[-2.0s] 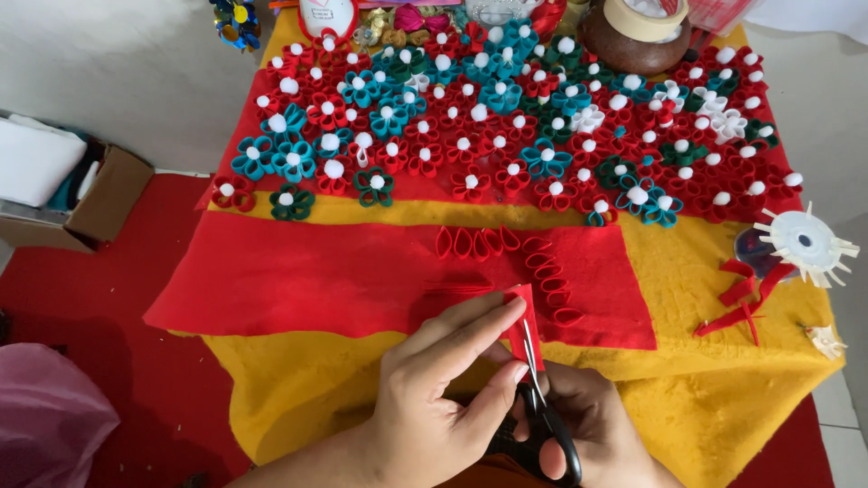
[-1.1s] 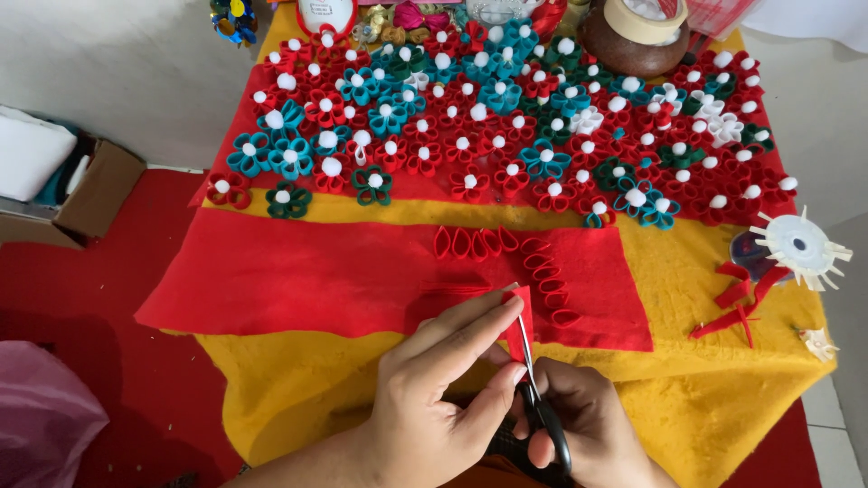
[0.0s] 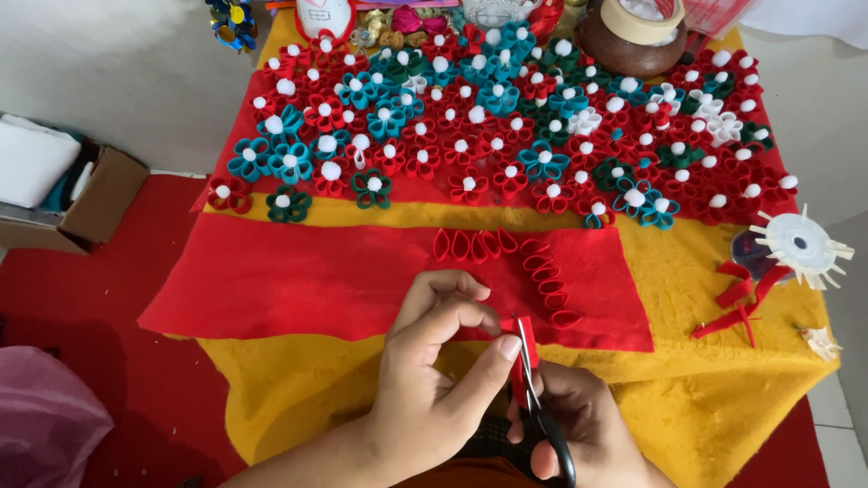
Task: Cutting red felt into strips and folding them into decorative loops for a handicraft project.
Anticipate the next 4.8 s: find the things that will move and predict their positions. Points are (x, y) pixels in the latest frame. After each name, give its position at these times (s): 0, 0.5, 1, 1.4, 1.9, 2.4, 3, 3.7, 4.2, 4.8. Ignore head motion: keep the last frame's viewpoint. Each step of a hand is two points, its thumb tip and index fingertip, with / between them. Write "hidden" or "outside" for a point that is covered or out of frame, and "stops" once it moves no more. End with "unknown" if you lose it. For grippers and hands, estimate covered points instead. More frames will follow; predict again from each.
black-handled scissors: (536, 411) (535, 401) (533, 396) (533, 394) (534, 359) (676, 313) (641, 300) stops
red felt strip: (528, 350) (529, 344) (528, 340) (526, 338) (496, 328) (480, 352) (528, 390) (567, 333) (557, 340) (520, 393)
red felt strip: (513, 355) (515, 353) (511, 349) (509, 336) (482, 344) (467, 337) (518, 392) (504, 323) (439, 295) (367, 265)
left hand: (511, 338)/(498, 337) (515, 338)/(499, 338) (512, 332)/(503, 329) (509, 344)/(503, 285) (469, 303)/(507, 285) (492, 331)/(502, 317) (528, 401)/(563, 339) (471, 347)/(485, 346) (458, 321)/(449, 265) (514, 400)/(526, 394)
right hand: (551, 462)/(518, 422) (545, 451)/(518, 416) (540, 448)/(525, 410) (528, 444)/(527, 408) (519, 403)/(549, 393) (674, 346)/(687, 332) (526, 401)/(515, 371) (599, 336)/(611, 324) (588, 335)/(599, 319) (541, 374)/(546, 362)

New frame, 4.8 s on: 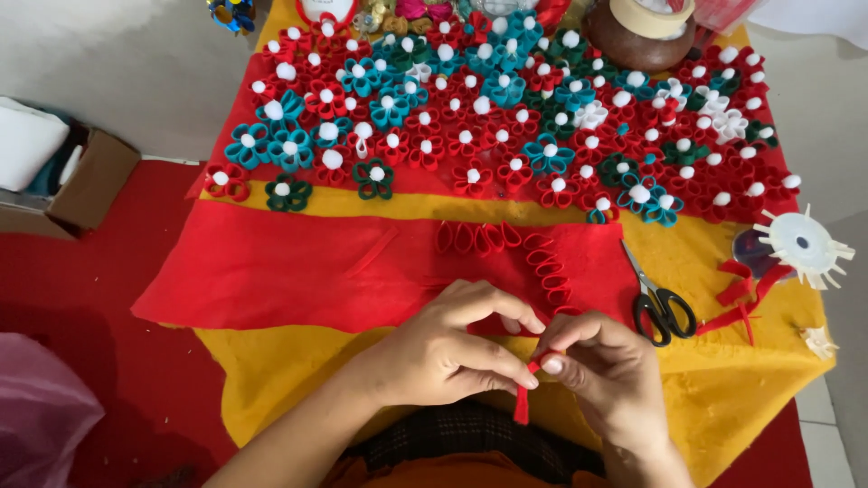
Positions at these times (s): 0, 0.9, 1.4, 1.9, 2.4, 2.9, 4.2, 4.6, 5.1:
red felt strip: (526, 382) (532, 361) (529, 359) (529, 357) (530, 357) (527, 353) (528, 355) (529, 357) (514, 355)
left hand: (521, 388)/(533, 383) (530, 370)/(513, 361) (524, 363)/(520, 354) (524, 360)/(524, 349) (523, 356)/(527, 350) (524, 358)/(520, 352) (525, 359)/(524, 348) (524, 361)/(527, 348) (538, 367)/(530, 354)
right hand: (547, 364)/(553, 352) (543, 374)/(548, 358) (538, 369)/(535, 351) (538, 370)/(536, 350) (539, 366)/(538, 344) (564, 350)/(547, 337) (527, 371)/(537, 338) (543, 375)/(541, 336) (536, 363)/(537, 351)

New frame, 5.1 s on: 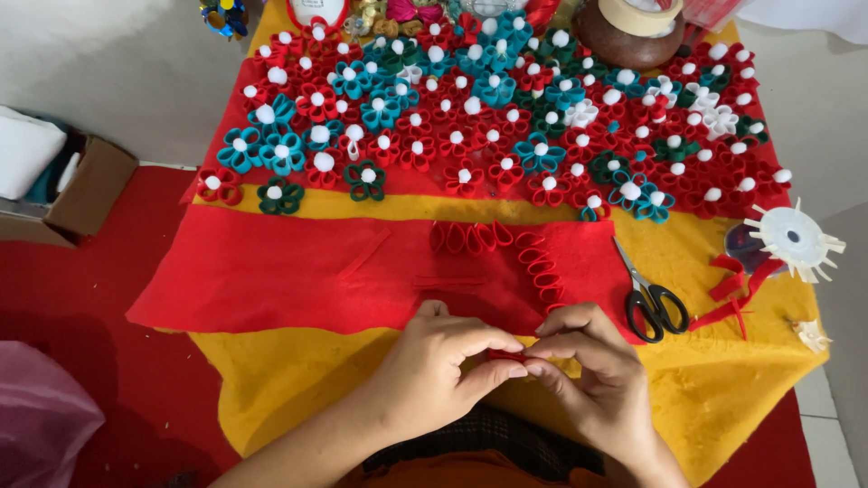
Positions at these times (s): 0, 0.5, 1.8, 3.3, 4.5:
red felt strip: (506, 357) (481, 343) (477, 364) (536, 370) (492, 344)
small piece of tape: hidden hidden hidden (563, 361) (523, 329)
left hand: (529, 369)/(521, 356) (488, 347)/(493, 342) (489, 366)/(484, 362) (552, 376)/(542, 366) (501, 339)/(504, 336)
right hand: (528, 364)/(529, 353) (760, 273)/(753, 261) (850, 257)/(839, 254) (581, 358)/(570, 355) (615, 355)/(600, 332)

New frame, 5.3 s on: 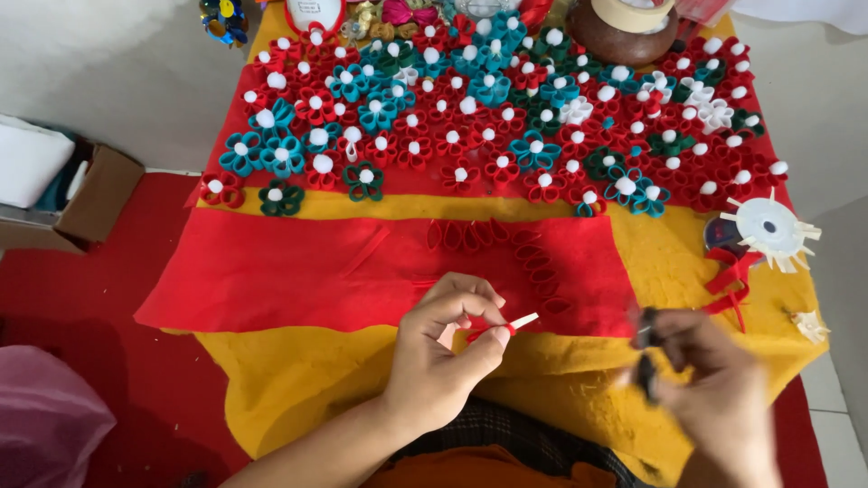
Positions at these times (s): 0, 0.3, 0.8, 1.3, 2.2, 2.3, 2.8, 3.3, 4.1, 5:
black-handled scissors: (644, 352) (563, 403) (561, 393) (658, 308) (648, 293) stops
red felt strip: (491, 332) (518, 344) (528, 346) (524, 339) (523, 362) (514, 363) (513, 367) (517, 352) (515, 335) (493, 285)
red felt strip: (427, 282) (427, 282) (427, 282) (427, 282) (427, 282) (427, 282) (427, 282) (427, 282) (427, 282) (446, 283)
red felt strip: (425, 286) (425, 286) (425, 286) (425, 286) (425, 286) (425, 286) (425, 286) (425, 286) (425, 286) (445, 289)
small piece of tape: (523, 320) (543, 335) (545, 338) (530, 333) (546, 357) (541, 359) (542, 364) hidden hidden hidden
left hand: (506, 334)/(502, 333) (523, 344)/(517, 343) (526, 348)/(521, 345) (522, 343)/(518, 344) (537, 363)/(533, 358) (532, 363)/(529, 361) (536, 363)/(525, 363) (530, 347)/(529, 345) (515, 352)/(507, 310) (462, 306)/(465, 277)
right hand: (628, 375)/(650, 328) (577, 454)/(550, 429) (553, 438)/(557, 427) (629, 346)/(661, 312) (565, 363)/(551, 358) (561, 360)/(545, 365) (550, 371)/(551, 372) (541, 354)/(542, 351) (545, 322)/(542, 324) (560, 296)/(569, 299)

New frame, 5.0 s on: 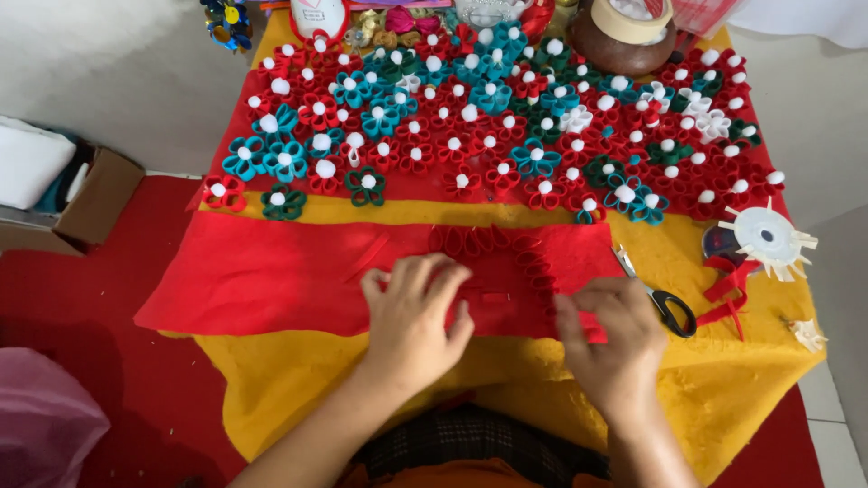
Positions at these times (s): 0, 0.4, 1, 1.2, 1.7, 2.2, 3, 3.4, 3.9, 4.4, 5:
red felt strip: (449, 285) (450, 286) (378, 255) (381, 255) (353, 246) (476, 325) (473, 403) (480, 386) (480, 388) (486, 390) (482, 358)
red felt strip: (450, 290) (451, 291) (381, 255) (385, 256) (364, 266) stops
left hand: (460, 308)/(463, 279) (436, 301)/(422, 291) (375, 274)/(362, 278) (388, 287)/(362, 265) (334, 258)/(332, 264) (449, 332)/(446, 328) (471, 427)/(486, 413) (481, 399)/(474, 384) (487, 389)/(472, 379) (494, 392)/(476, 380) (494, 357)/(487, 350)
right hand: (557, 299)/(566, 302) (499, 313)/(483, 295) (498, 324)/(488, 318) (503, 293)/(493, 296) (546, 293)/(539, 289) (487, 360)/(476, 316) (501, 365)/(490, 367) (504, 384)/(496, 375) (504, 387)/(491, 381) (498, 387)/(491, 386) (508, 348)/(510, 345)

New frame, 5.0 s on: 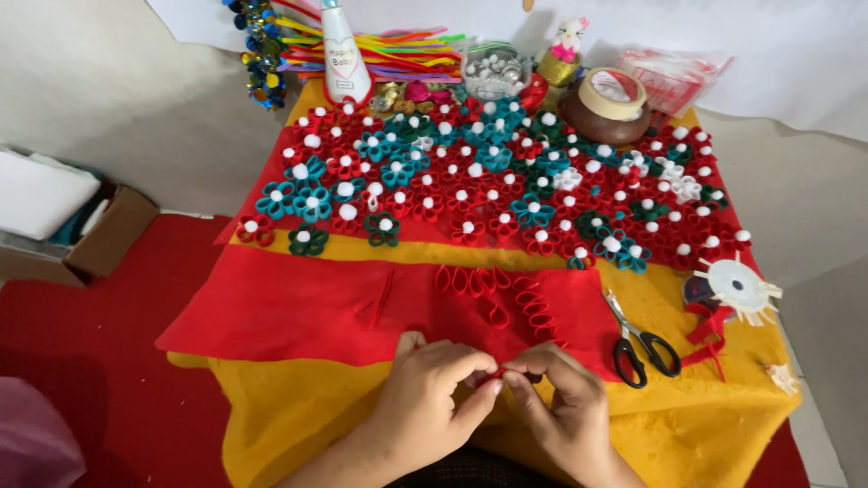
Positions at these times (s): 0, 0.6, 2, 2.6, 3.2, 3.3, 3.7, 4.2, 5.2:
red felt strip: (490, 378) (494, 391) (489, 373) (511, 390) (515, 399) (513, 398) (503, 393) (493, 382) (485, 392)
small piece of tape: hidden hidden hidden (528, 383) (523, 392) (522, 395) (519, 392) (515, 390) (507, 385)
left hand: (499, 384)/(492, 378) (502, 392)/(492, 392) (496, 376)/(492, 374) (517, 393)/(510, 389) (524, 402)/(514, 397) (522, 400)/(512, 395) (516, 398)/(513, 388) (495, 388)/(488, 387) (489, 386)/(490, 381)
right hand: (510, 376)/(512, 374) (763, 279)/(771, 291) (718, 271)/(722, 263) (538, 383)/(536, 377) (532, 388)/(521, 385) (532, 394)/(519, 389) (531, 397)/(518, 389) (503, 401)/(504, 378) (511, 412)/(528, 376)

